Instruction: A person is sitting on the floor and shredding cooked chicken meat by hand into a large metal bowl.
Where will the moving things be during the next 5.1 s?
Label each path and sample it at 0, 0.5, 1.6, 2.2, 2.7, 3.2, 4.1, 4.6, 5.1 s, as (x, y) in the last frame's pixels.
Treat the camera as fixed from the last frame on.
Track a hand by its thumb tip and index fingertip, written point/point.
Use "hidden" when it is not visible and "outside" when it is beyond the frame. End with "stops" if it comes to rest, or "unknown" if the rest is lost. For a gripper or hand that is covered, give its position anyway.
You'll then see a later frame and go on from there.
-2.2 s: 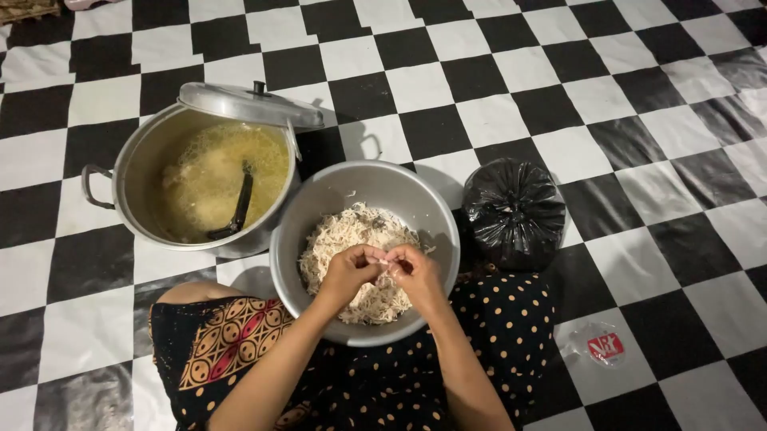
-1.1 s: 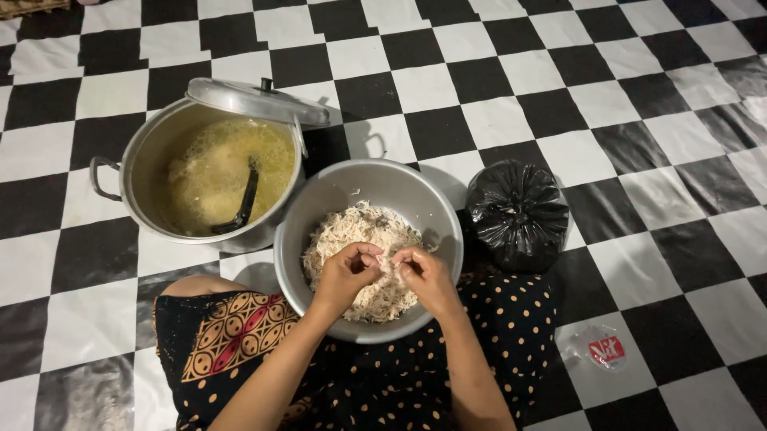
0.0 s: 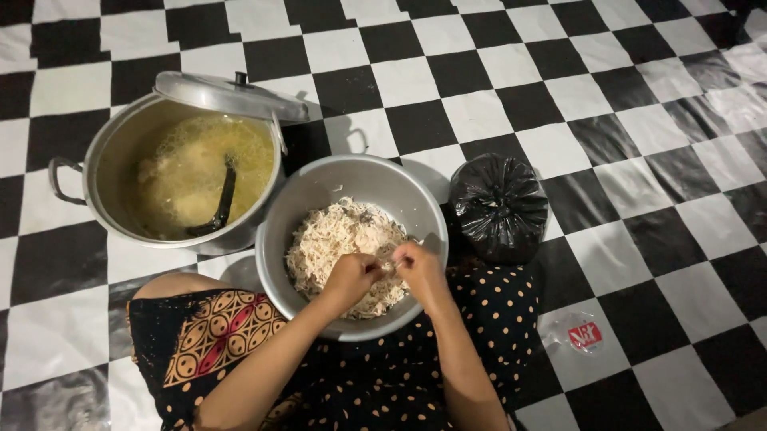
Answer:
chunk of cooked chicken: (372, 237) (372, 237) (362, 240) (392, 196) (391, 215) hidden hidden hidden (340, 216)
pile of shredded chicken: (348, 257) (348, 257) (337, 261) (344, 260) (357, 265) (345, 256) (348, 252) (341, 245) (324, 253)
left hand: (380, 277)/(381, 277) (381, 282)/(376, 280) (296, 224)/(302, 244) (358, 239)/(359, 234) (335, 209)/(340, 212) (364, 268)/(360, 273) (338, 258)/(338, 256) (330, 251)/(333, 254) (334, 228)/(335, 211)
right hand: (398, 266)/(394, 261) (383, 281)/(380, 270) (364, 258)/(366, 222) (390, 205)/(401, 181) (384, 226)/(396, 201) (378, 268)/(379, 265) (356, 268)/(362, 261) (372, 217)/(378, 212) (336, 238)/(344, 199)

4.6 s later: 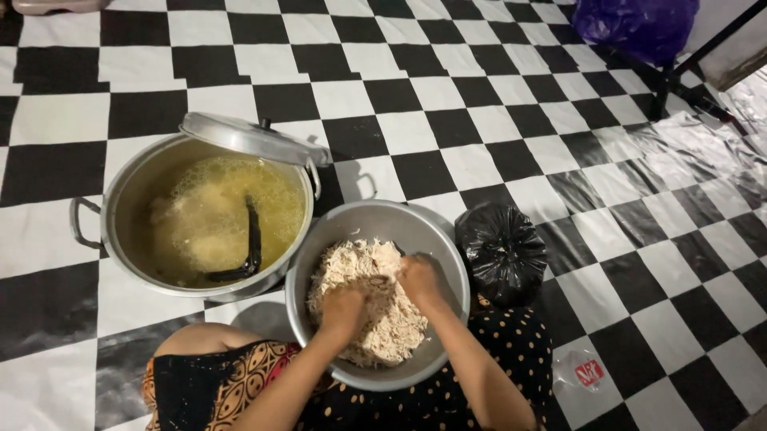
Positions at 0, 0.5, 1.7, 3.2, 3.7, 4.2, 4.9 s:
chunk of cooked chicken: hidden (381, 275) (373, 295) (377, 294) (377, 289) (377, 296) (382, 295)
left hand: (358, 309)/(360, 311) (381, 289)/(378, 271) (364, 286)/(365, 278) (377, 295)/(369, 277) (379, 295)/(371, 283) (375, 299)/(376, 285) (371, 305)/(368, 265)
right hand: (399, 273)/(403, 268) (375, 297)/(378, 257) (380, 294)/(381, 285) (398, 297)/(390, 291) (387, 299)/(381, 290) (380, 297)/(383, 287) (395, 295)/(389, 287)

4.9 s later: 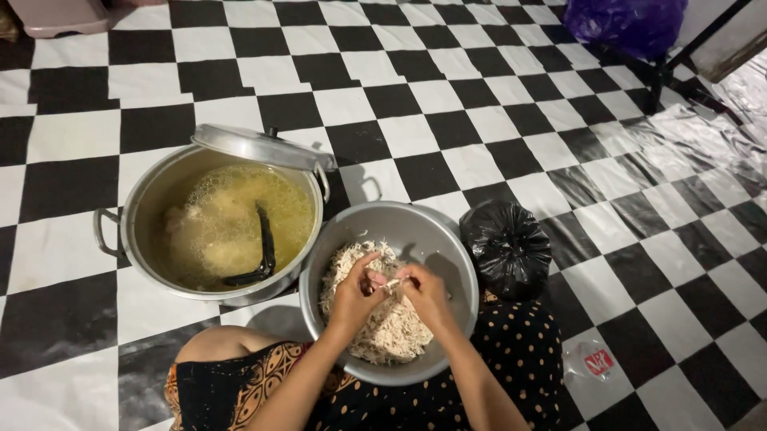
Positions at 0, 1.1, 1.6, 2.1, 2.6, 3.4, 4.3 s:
chunk of cooked chicken: (392, 284) (395, 277) (424, 294) (438, 291) (417, 284) (392, 291) (382, 287)
left hand: (382, 293)/(377, 255) (389, 283)/(378, 239) (407, 303)/(411, 295) (424, 291)/(428, 291) (412, 279)/(409, 281) (388, 293)/(387, 278) (373, 286)/(376, 269)
right hand: (404, 283)/(398, 275) (399, 281)/(396, 275) (439, 303)/(431, 299) (444, 308)/(437, 306) (425, 302)/(427, 293) (406, 306)/(407, 298) (399, 289)/(397, 287)

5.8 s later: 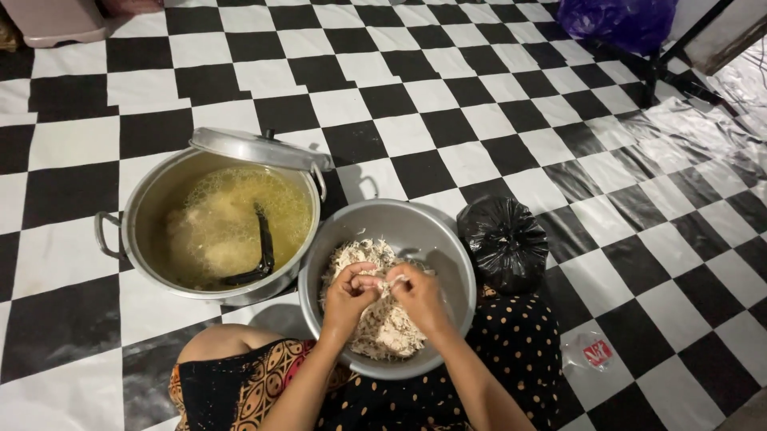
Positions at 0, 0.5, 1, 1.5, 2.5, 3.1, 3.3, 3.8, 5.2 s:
chunk of cooked chicken: (385, 284) (387, 285) (384, 285) (394, 284) (402, 290) (391, 284) (389, 284) (394, 285) (387, 287)
left hand: (381, 294)/(373, 266) (379, 294)/(361, 254) (382, 290)/(363, 250) (393, 290)/(380, 256) (400, 286)/(397, 285) (387, 287)/(386, 274) (392, 293)/(388, 275) (388, 297)/(390, 280) (382, 292)/(380, 265)
right hand: (393, 282)/(387, 277) (406, 281)/(396, 274) (392, 286)/(388, 277) (402, 286)/(401, 279) (409, 294)/(409, 267) (412, 295)/(412, 279) (399, 290)/(396, 280) (409, 278)/(402, 270) (393, 287)/(387, 279)

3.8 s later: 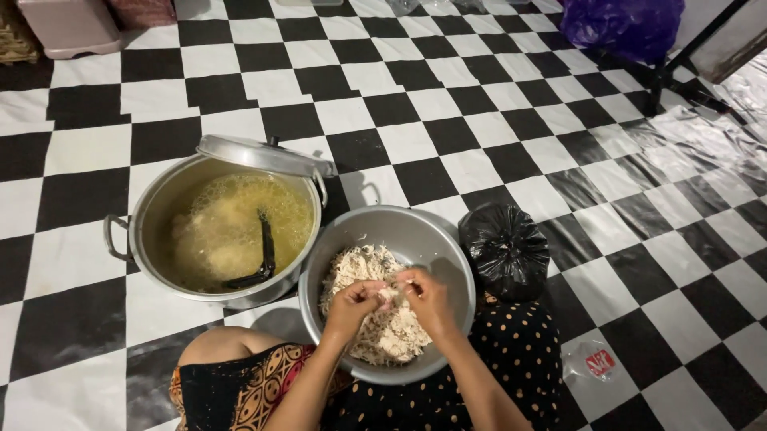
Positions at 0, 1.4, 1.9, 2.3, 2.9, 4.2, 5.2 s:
chunk of cooked chicken: (389, 291) (383, 292) (393, 302) (401, 309) (392, 300) (390, 293) (386, 297)
left hand: (383, 302)/(386, 285) (378, 297)/(377, 270) (390, 341)/(381, 326) (400, 317)/(404, 314) (392, 308)/(391, 301) (385, 302)/(387, 290) (385, 303)/(380, 284)
right hand: (405, 283)/(398, 276) (389, 293)/(383, 285) (420, 289)/(412, 286) (404, 310)/(401, 299) (403, 305)/(400, 296) (410, 293)/(400, 285) (396, 298)/(392, 289)

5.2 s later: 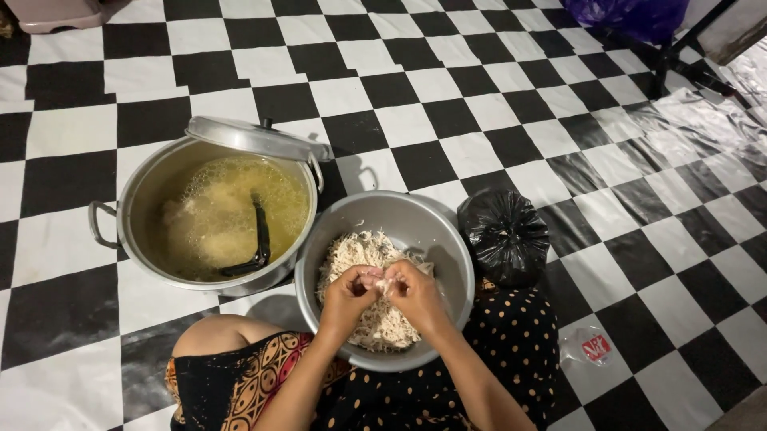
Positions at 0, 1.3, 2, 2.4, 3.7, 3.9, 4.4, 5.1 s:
left hand: (382, 290)/(377, 271) (382, 290)/(372, 260) (370, 327)/(369, 328) (377, 297)/(378, 290) (378, 299)/(365, 260) (377, 295)/(360, 255) (375, 295)/(364, 258) (374, 290)/(354, 251)
right hand: (394, 285)/(389, 276) (393, 286)/(386, 278) (410, 284)/(399, 277) (391, 294)/(387, 275) (388, 291)/(384, 285) (397, 283)/(389, 277) (390, 290)/(386, 282) (388, 291)/(381, 279)

